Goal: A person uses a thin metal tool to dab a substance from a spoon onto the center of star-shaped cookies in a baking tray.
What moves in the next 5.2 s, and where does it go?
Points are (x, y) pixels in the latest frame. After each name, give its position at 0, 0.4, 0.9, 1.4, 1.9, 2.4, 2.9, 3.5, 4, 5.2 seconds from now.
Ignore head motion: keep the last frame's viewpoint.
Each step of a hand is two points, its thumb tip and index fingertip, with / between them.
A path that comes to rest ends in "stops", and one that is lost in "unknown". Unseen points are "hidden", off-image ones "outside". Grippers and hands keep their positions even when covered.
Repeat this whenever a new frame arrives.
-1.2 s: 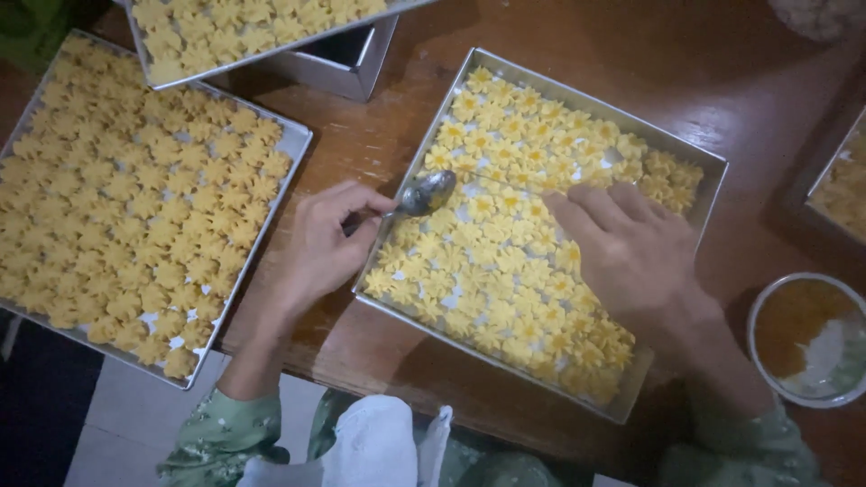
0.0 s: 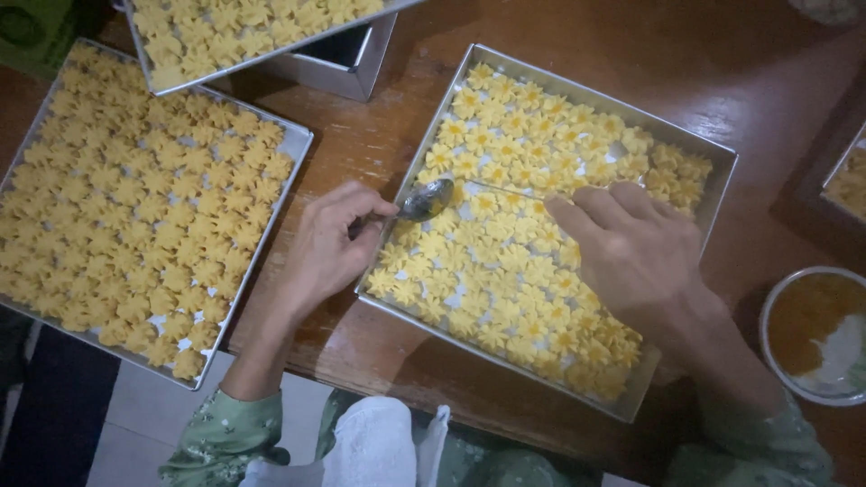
metal spoon: (421, 203) (420, 186) (412, 163) (418, 167) (418, 167) (420, 160) (427, 160) (429, 167) (428, 168) (426, 174)
left hand: (368, 226)/(393, 214) (373, 214)/(391, 199) (379, 198)/(390, 186) (386, 202)/(394, 189) (386, 202)/(395, 188) (387, 199)/(395, 185) (394, 200)/(401, 189) (394, 202)/(405, 190) (394, 203)/(404, 190) (391, 209)/(400, 195)
right hand: (593, 227)/(552, 201) (585, 215)/(546, 208) (572, 232)/(537, 209) (577, 238)/(537, 209) (566, 223)/(543, 210) (629, 232)/(571, 194) (617, 210)/(570, 193) (618, 207)/(567, 189) (615, 202)/(567, 192) (602, 221)/(566, 196)

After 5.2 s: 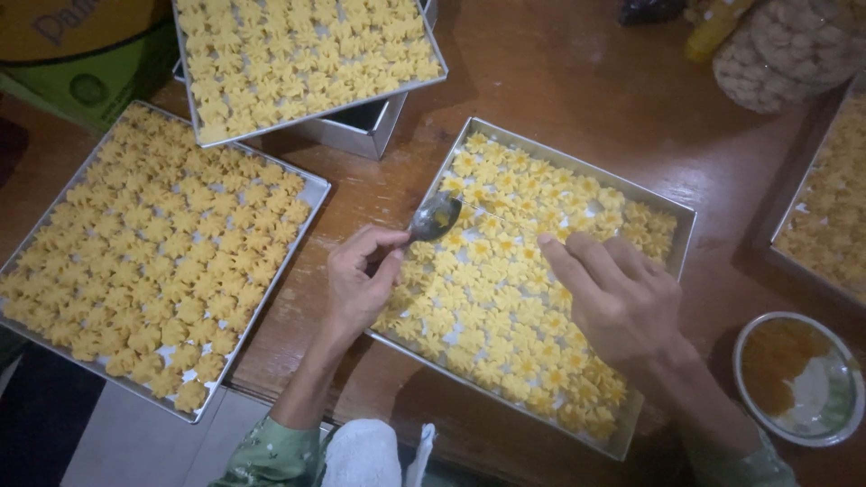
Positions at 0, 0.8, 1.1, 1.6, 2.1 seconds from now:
metal spoon: (430, 222) (403, 232) stops
thin metal tool: (505, 226) (480, 241) (472, 240) stops
left hand: (398, 252)/(407, 239) (374, 263)/(379, 247) stops
right hand: (585, 265)/(553, 243) (552, 279)/(523, 257) (544, 278)/(514, 256) (530, 275)/(502, 254) (529, 271)/(505, 248)

